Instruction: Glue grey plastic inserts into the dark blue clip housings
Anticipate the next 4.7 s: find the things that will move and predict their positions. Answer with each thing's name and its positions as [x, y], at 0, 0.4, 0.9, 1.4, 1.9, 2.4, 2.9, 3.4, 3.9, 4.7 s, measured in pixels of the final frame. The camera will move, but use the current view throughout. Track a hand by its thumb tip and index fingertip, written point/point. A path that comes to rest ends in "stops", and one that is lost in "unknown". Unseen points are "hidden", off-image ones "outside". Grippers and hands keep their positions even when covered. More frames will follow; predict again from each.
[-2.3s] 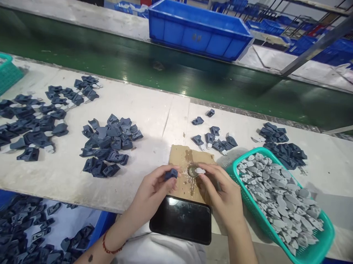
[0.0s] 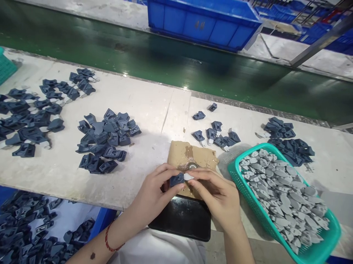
grey plastic insert: [188, 177] [185, 177] [187, 176] [180, 175] [181, 175] hidden hidden hidden hidden hidden
dark blue clip housing: hidden hidden hidden hidden hidden hidden hidden hidden [104, 148] [176, 173]
left hand: [185, 183]/[185, 179] [183, 182]/[185, 179] [184, 185]/[182, 181] [180, 183]/[178, 185] [181, 186]/[178, 187] [173, 181]/[179, 177] [133, 163]/[140, 152] [120, 156]/[124, 146] [112, 151]/[116, 140] [178, 177]/[179, 171]
right hand: [190, 179]/[187, 178] [188, 179]/[185, 179] [185, 190]/[182, 162] [181, 181]/[175, 166] [173, 183]/[173, 172] [198, 138]/[226, 118] [247, 172]/[246, 165] [243, 166]/[246, 170] [243, 169]/[243, 168] [204, 171]/[201, 163]

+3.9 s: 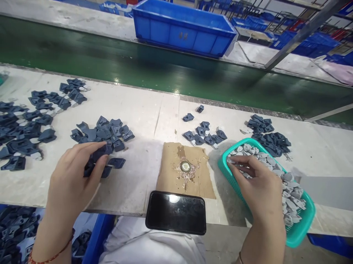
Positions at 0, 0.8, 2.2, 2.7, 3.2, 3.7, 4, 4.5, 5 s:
dark blue clip housing: [99, 154] [170, 172] [174, 176] [174, 177] [173, 177] [171, 176] [172, 179] [171, 185] [168, 180]
grey plastic insert: hidden [194, 163] [190, 168] [184, 172] [181, 173] [178, 171] [177, 172] stops
left hand: [107, 156]/[111, 145] [172, 176]/[173, 171] [177, 181]/[180, 173] [178, 182]/[181, 174] [178, 180]/[180, 174] [176, 179]/[178, 173] [176, 182]/[176, 177] [176, 181]/[177, 190] [174, 182]/[171, 177]
right hand: [230, 163]/[231, 163] [195, 168]/[192, 161] [191, 170]/[193, 164] [186, 174]/[185, 169] [184, 176]/[180, 173] [183, 177]/[176, 168] [173, 186]/[172, 159] [174, 182]/[171, 169] [172, 180]/[170, 166]

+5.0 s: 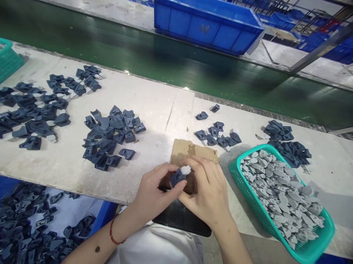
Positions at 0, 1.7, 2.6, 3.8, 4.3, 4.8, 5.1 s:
dark blue clip housing: [127, 153] [130, 154] [172, 175] [180, 174] [180, 173] [180, 176] [180, 176]
grey plastic insert: hidden hidden hidden [208, 165] [198, 166] [206, 167] [212, 169]
left hand: [184, 180]/[180, 175] [130, 159]/[130, 149] [172, 179]/[174, 168] [182, 178]/[185, 169] [183, 179]/[185, 167] [185, 183]/[180, 173] [181, 179]/[184, 168]
right hand: [182, 177]/[182, 164] [245, 168]/[244, 164] [243, 167]/[237, 164] [210, 166]/[209, 166] [202, 168]/[199, 167] [207, 168]/[206, 167] [213, 171]/[213, 169]

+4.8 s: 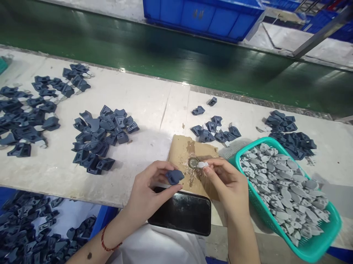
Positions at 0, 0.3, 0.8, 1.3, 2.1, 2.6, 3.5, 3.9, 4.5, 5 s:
dark blue clip housing: [174, 177] [175, 177] [173, 176] [168, 183] [172, 186] [173, 187] [174, 197] [178, 199] hidden hidden
grey plastic insert: [202, 165] [208, 167] [196, 176] [185, 177] [183, 181] [182, 185] [182, 201] [184, 202] [201, 137] hidden
large handful of assembled blue clips: hidden hidden hidden hidden hidden hidden [220, 132] [220, 132] [220, 132] [227, 133]
left hand: [181, 184]/[174, 173] [175, 180]/[179, 168] [170, 177]/[183, 174] [163, 176]/[174, 190] [169, 177]/[175, 193] [172, 177]/[178, 193] [174, 191]/[174, 204] [185, 192]/[176, 207] [206, 142]/[198, 139] [218, 146]/[235, 131]
right hand: [203, 166]/[203, 165] [210, 169]/[210, 167] [198, 177]/[199, 176] [188, 177]/[187, 174] [188, 182]/[186, 180] [187, 186]/[186, 189] [186, 208]/[187, 210] [189, 208]/[191, 214] [236, 201]/[229, 198] [236, 200]/[226, 195]

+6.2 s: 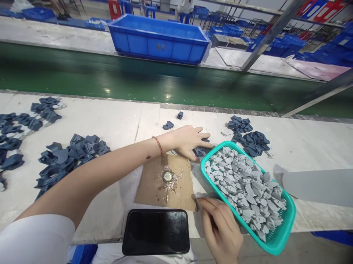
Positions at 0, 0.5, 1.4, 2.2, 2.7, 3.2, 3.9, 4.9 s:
large handful of assembled blue clips: [201, 147] [201, 149] [197, 144] [195, 143] [195, 143] [198, 142] stops
left hand: [197, 158]/[214, 148] [201, 156]/[212, 148] [203, 152]/[209, 146] [202, 153]/[206, 144] [203, 151]/[204, 142] [205, 149]/[206, 141] [203, 150]/[210, 144] [203, 149]/[205, 146]

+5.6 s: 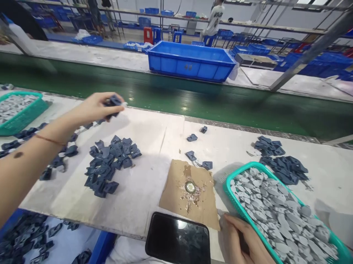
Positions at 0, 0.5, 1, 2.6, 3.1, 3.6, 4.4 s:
large handful of assembled blue clips: [113, 105] [55, 125] hidden hidden hidden hidden hidden
small handful of assembled blue clips: [199, 161] [199, 161] [199, 161] [173, 137] [57, 135] hidden hidden
dark blue clip housing: hidden hidden hidden hidden hidden [114, 153] [147, 187]
left hand: [119, 103]/[122, 107] [79, 122]/[69, 119] [197, 168]/[205, 158] [173, 143]/[181, 135] [74, 132]/[73, 125] [120, 158]/[122, 150] [148, 186]/[149, 181]

